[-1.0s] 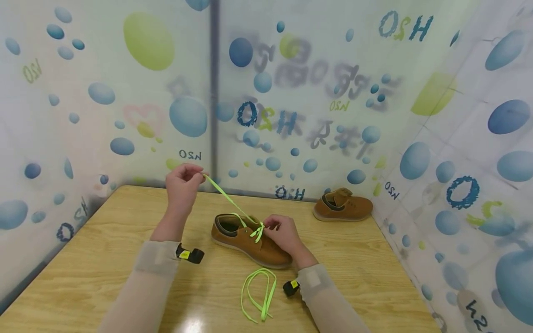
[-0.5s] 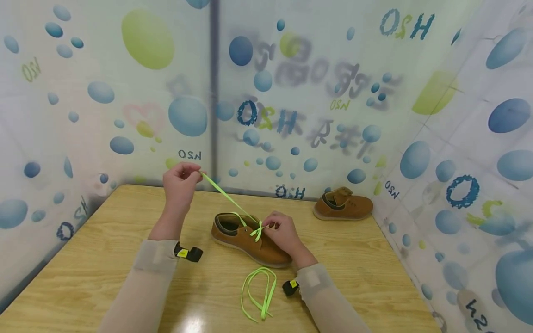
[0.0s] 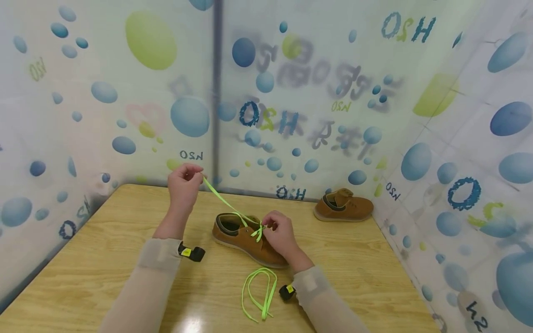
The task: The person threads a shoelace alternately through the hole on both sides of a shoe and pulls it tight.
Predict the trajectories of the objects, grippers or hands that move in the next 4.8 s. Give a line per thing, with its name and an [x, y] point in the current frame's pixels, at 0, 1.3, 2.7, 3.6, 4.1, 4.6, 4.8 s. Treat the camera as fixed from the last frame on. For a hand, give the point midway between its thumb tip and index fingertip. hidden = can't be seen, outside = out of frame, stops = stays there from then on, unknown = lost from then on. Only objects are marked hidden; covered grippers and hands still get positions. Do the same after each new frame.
neon green shoelace: [236, 212] [248, 225] [249, 228] stops
left hand: [197, 172] [241, 221] [243, 227] stops
right hand: [258, 227] [246, 231] stops

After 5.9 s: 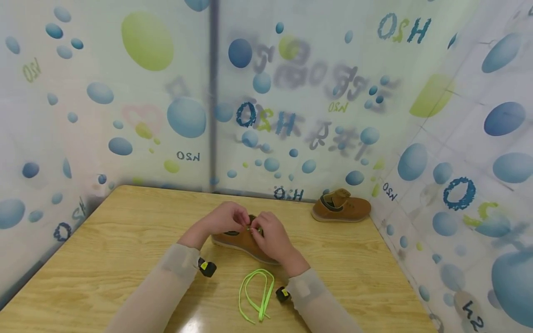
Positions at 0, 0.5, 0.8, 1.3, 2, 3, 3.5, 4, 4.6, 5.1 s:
brown leather shoe: [248, 243] [248, 243] [249, 244] [253, 236] [258, 235] [259, 236] [257, 229] [256, 235] stops
neon green shoelace: [250, 228] [250, 230] [249, 229] [254, 223] [266, 219] [261, 229] [260, 224] [256, 231] [255, 226] [255, 227]
left hand: [241, 228] [239, 232] [240, 230] [245, 226] [245, 227] [246, 227] [246, 226] [245, 220] [230, 201] [222, 212]
right hand: [247, 229] [249, 230] [246, 231] [254, 223] [277, 209] [263, 227] [237, 254] [263, 223] stops

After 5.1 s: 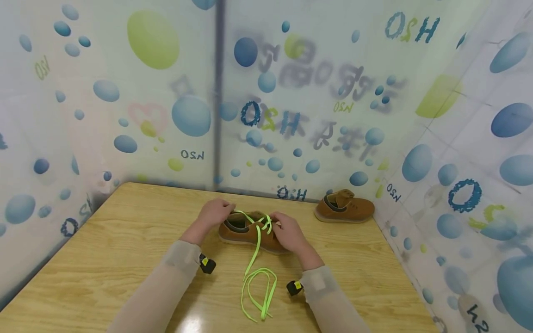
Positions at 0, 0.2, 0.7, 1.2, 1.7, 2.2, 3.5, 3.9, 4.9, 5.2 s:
brown leather shoe: [259, 234] [259, 236] [258, 237] [259, 239] [260, 239] [260, 240] [262, 242] [264, 244] stops
left hand: [225, 211] [226, 211] [236, 205] [250, 212] [252, 220] [253, 221] [255, 221] [259, 225] [255, 220] [255, 221]
right hand: [264, 220] [265, 220] [261, 221] [259, 222] [259, 222] [258, 222] [260, 225] [259, 223] [278, 210] [290, 204]

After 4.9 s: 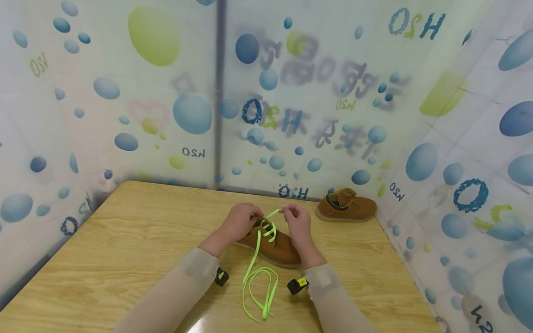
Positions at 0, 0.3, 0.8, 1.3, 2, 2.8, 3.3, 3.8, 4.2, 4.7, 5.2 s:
brown leather shoe: [267, 242] [269, 242] [269, 242] [268, 242] [268, 243] [265, 241] [251, 232] [235, 226] [205, 216] [172, 199] [166, 195]
neon green shoelace: [266, 228] [267, 226] [268, 226] [267, 228] [168, 186] stops
left hand: [257, 219] [257, 220] [256, 220] [257, 221] [255, 218] [238, 227] [225, 222] [206, 214] [176, 205] [137, 188] [128, 185]
right hand: [279, 209] [291, 203] [297, 199] [293, 205] [286, 224] [292, 248] [278, 237] [262, 230] [235, 221] [204, 210] [209, 207]

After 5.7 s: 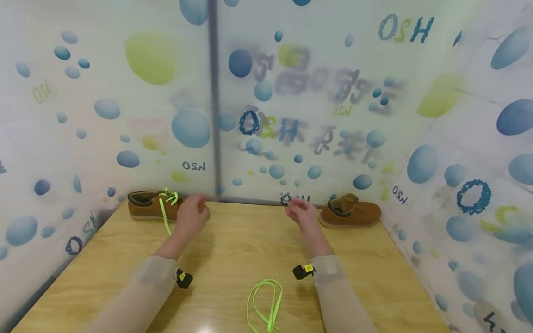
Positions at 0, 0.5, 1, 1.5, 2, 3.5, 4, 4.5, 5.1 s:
brown leather shoe: [350, 214] [350, 214] [350, 214] [344, 220] [336, 224] [276, 234] [257, 242] [251, 244] [250, 243]
left hand: [203, 203] [270, 221] [295, 226] [297, 227] [300, 223] [244, 227] [222, 234] [214, 236] [214, 236]
right hand: [285, 203] [353, 220] [358, 216] [355, 218] [359, 218] [307, 235] [287, 242] [281, 244] [281, 244]

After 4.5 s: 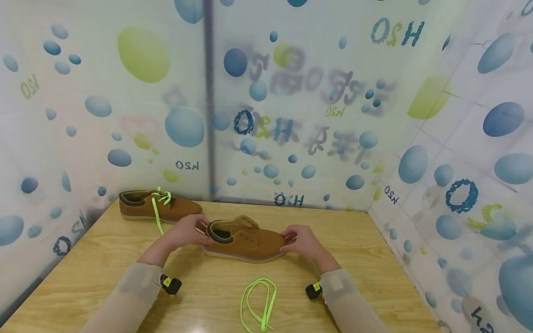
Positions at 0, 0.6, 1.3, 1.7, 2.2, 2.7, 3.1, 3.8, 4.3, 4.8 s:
neon green shoelace: [260, 305] [260, 305] [260, 305] [260, 305] [260, 305] [258, 306] [260, 306] [268, 274] [269, 272] [275, 270]
left hand: [207, 236] [207, 236] [207, 237] [207, 233] [209, 230] [209, 230] [209, 230] [209, 231] [210, 224] [219, 221]
right hand: [275, 243] [275, 244] [274, 244] [275, 244] [261, 267] [253, 288] [256, 283] [271, 247] [268, 244] [269, 231]

